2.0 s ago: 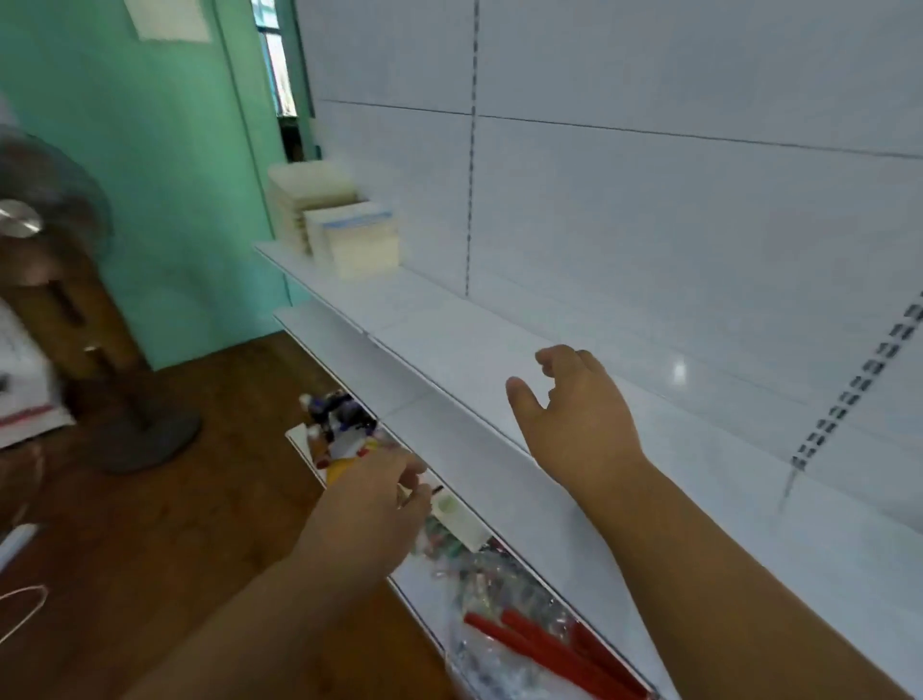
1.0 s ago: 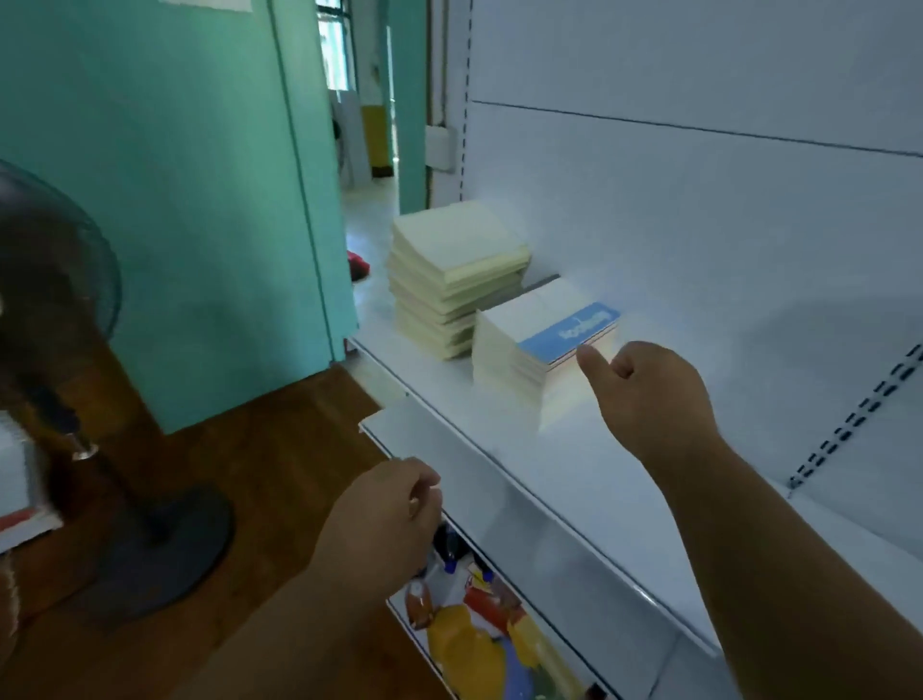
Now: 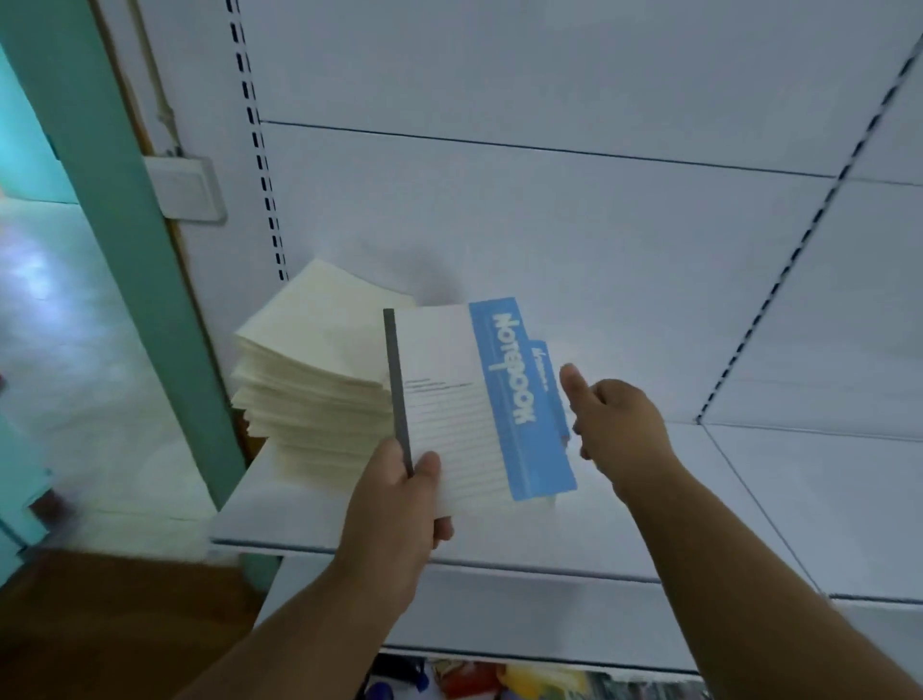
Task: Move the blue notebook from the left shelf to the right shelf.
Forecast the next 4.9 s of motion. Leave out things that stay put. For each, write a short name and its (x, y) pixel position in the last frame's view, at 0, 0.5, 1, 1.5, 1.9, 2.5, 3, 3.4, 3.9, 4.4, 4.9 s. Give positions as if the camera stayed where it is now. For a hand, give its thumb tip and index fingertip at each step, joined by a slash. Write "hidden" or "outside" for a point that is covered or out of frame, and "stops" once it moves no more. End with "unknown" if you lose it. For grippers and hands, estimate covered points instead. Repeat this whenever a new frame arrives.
blue-striped notebooks: (479, 404) (465, 424) outside outside outside outside outside outside outside stops
left hand: (427, 455)/(438, 458) (403, 468)/(418, 454) (820, 584)/(840, 559) outside outside outside outside outside outside outside outside
right hand: (563, 368)/(583, 429) (593, 404)/(583, 420) outside outside outside outside outside outside outside outside (739, 499)/(741, 520)

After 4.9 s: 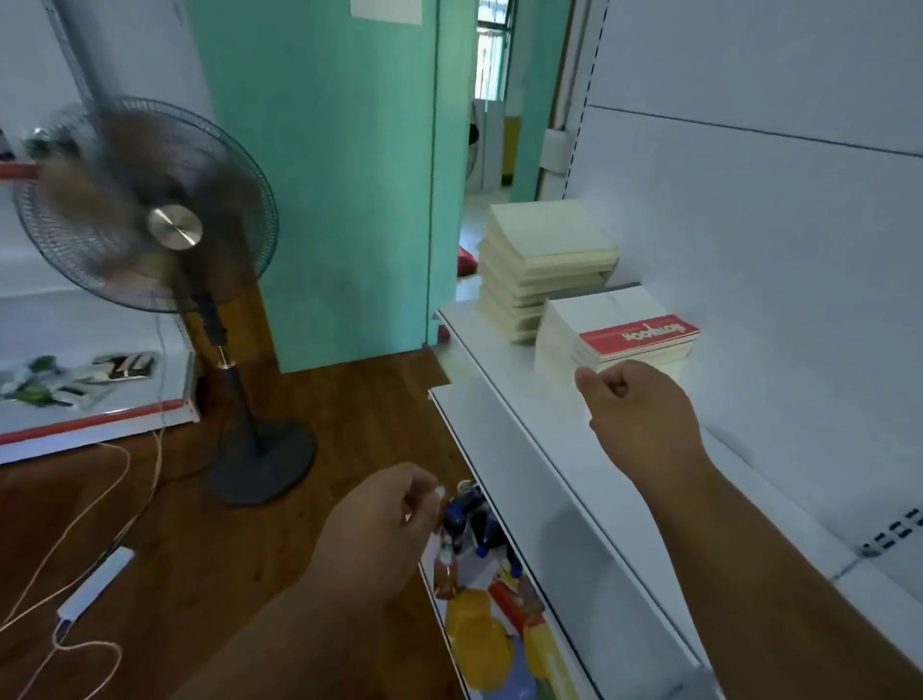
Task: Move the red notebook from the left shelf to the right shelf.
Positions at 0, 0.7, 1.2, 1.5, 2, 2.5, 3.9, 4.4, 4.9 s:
red-striped notebooks: (623, 320) (619, 331) (510, 310) (522, 318) (539, 341) outside hidden hidden hidden
left hand: (438, 489)/(446, 484) (503, 344)/(503, 354) (484, 296)/(488, 297) (480, 287)/(484, 290) (515, 312)/(528, 313) (720, 660)/(737, 694) unknown
right hand: (583, 367)/(590, 402) (641, 348)/(640, 367) (597, 318)/(604, 355) (614, 346)/(623, 364) (574, 328)/(536, 342) outside unknown

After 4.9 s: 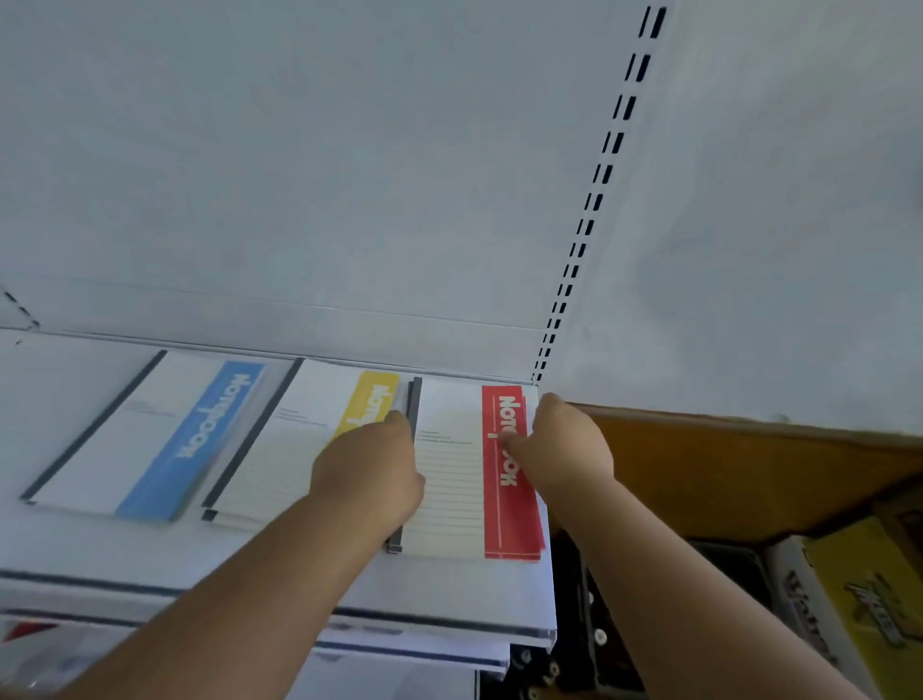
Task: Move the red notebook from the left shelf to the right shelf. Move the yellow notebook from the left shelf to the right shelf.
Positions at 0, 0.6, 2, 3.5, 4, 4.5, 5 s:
red-striped notebooks: (469, 469) hidden hidden hidden hidden (486, 458) (486, 458)
left hand: (415, 463)/(397, 446) outside outside outside outside outside outside
right hand: (504, 427)/(532, 426) outside outside outside outside outside outside

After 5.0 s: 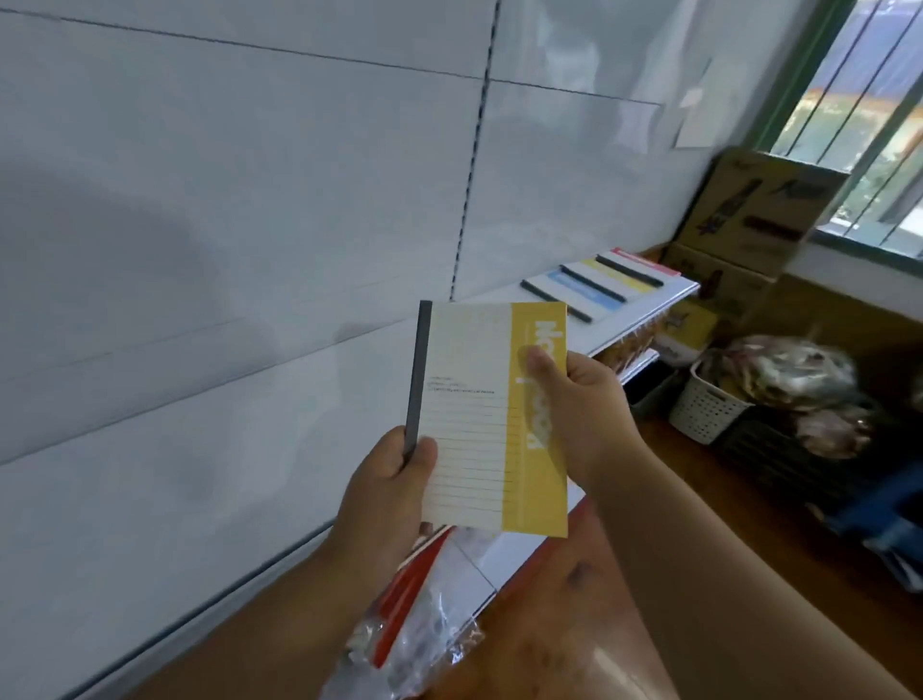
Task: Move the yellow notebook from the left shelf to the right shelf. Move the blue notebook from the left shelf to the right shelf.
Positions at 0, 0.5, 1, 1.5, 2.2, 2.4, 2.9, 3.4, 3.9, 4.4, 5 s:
yellow-striped notebooks: (487, 416) (715, 333) (639, 270) (613, 277) (604, 273) stops
left hand: (425, 436)/(443, 441) (675, 329)/(681, 335) (625, 281)/(620, 284) (620, 284)/(608, 281) (620, 271)/(607, 270) (621, 322)/(610, 324) outside unknown
right hand: (529, 346)/(518, 383) (753, 295)/(732, 309) (648, 247)/(664, 255) (613, 263)/(619, 261) (607, 244)/(607, 246) (612, 248)/(605, 251) (645, 493)/(601, 477) unknown

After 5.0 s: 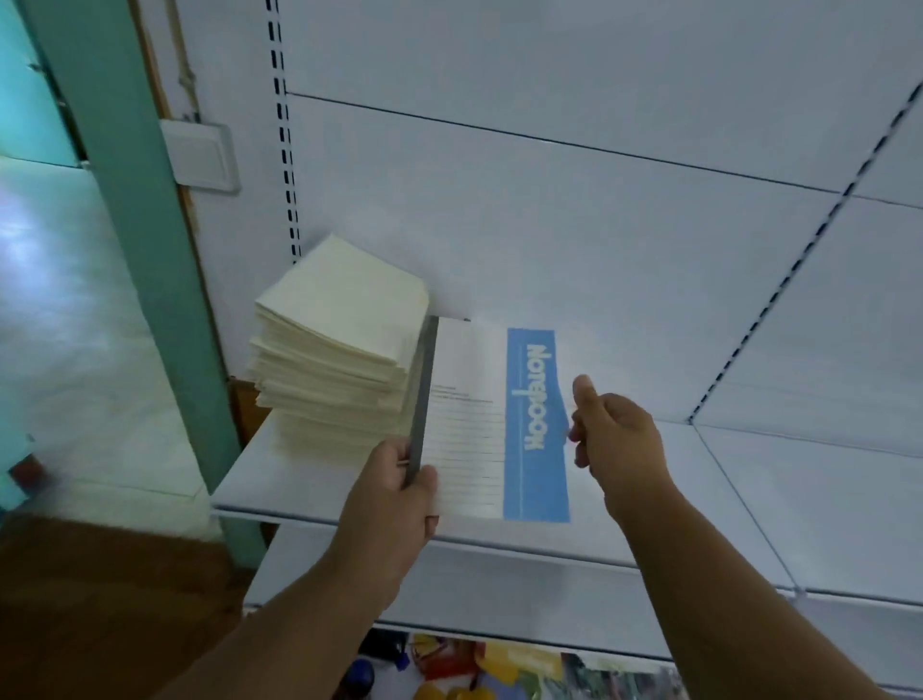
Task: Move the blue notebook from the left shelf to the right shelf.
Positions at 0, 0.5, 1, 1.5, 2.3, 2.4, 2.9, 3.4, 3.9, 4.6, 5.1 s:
blue-striped notebooks: (493, 419) (510, 430) (818, 511) outside outside outside outside outside outside stops
left hand: (427, 467)/(434, 454) (437, 482)/(446, 464) (724, 522)/(748, 516) outside outside outside outside outside outside outside outside
right hand: (578, 377)/(582, 432) (623, 411)/(620, 416) outside/(882, 494) outside outside outside outside outside outside outside (906, 592)/(877, 593)

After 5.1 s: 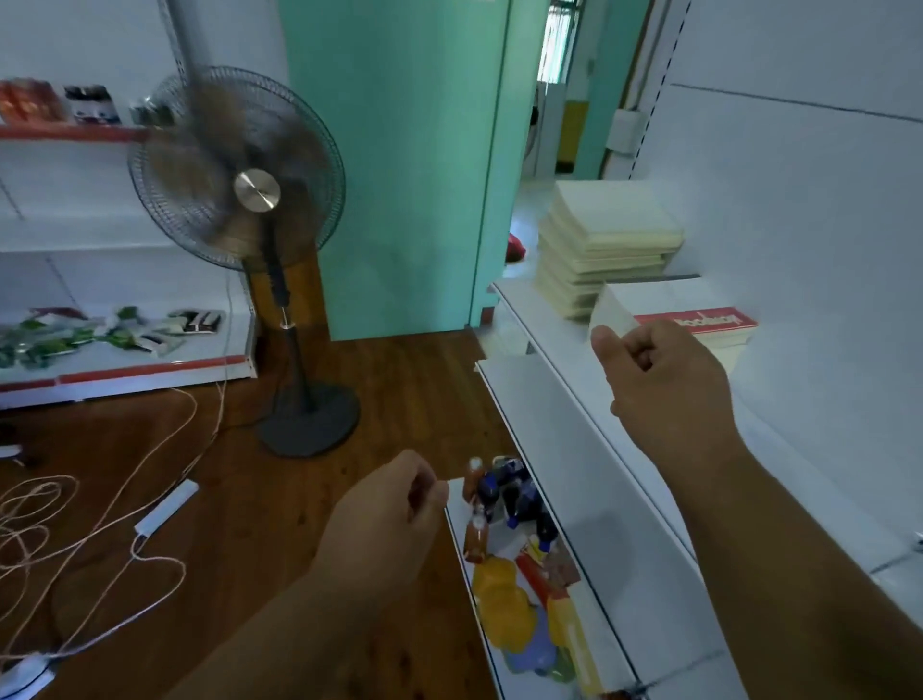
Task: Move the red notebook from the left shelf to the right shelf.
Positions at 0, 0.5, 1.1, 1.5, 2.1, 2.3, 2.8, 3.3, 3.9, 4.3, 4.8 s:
red-striped notebooks: (678, 305) (678, 305) (671, 305) (622, 318) (634, 351) (671, 441) hidden hidden hidden hidden hidden
left hand: (448, 483)/(442, 497) (562, 341)/(547, 351) (573, 279)/(579, 296) (552, 270)/(562, 265) (570, 309)/(583, 307) (607, 372)/(617, 371) outside unknown
right hand: (598, 323)/(613, 361) (669, 282)/(692, 323) (660, 292)/(651, 305) (662, 304)/(659, 336) (649, 308)/(615, 318) (738, 382)/(705, 387) unknown

